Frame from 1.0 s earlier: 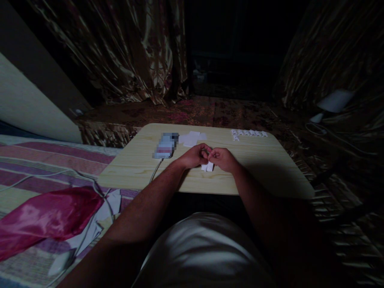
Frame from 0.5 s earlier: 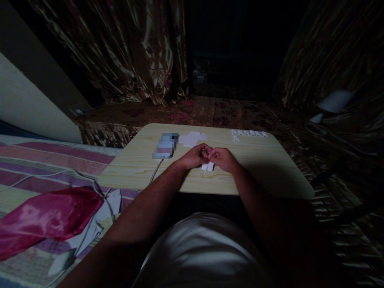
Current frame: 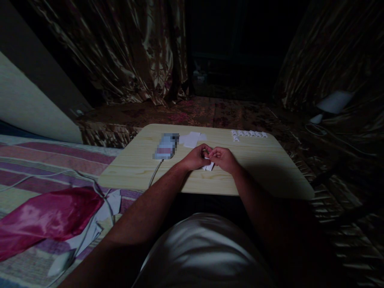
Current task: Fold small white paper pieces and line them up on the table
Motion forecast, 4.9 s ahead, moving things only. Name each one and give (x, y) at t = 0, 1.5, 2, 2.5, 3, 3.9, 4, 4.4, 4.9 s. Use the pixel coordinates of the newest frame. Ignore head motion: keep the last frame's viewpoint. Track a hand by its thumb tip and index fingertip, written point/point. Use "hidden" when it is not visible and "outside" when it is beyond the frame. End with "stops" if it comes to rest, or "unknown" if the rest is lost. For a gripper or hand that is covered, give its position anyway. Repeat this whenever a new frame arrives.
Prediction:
small folded white paper: (209, 166) (208, 149) stops
left hand: (212, 164)/(212, 153) (212, 156)/(211, 153) stops

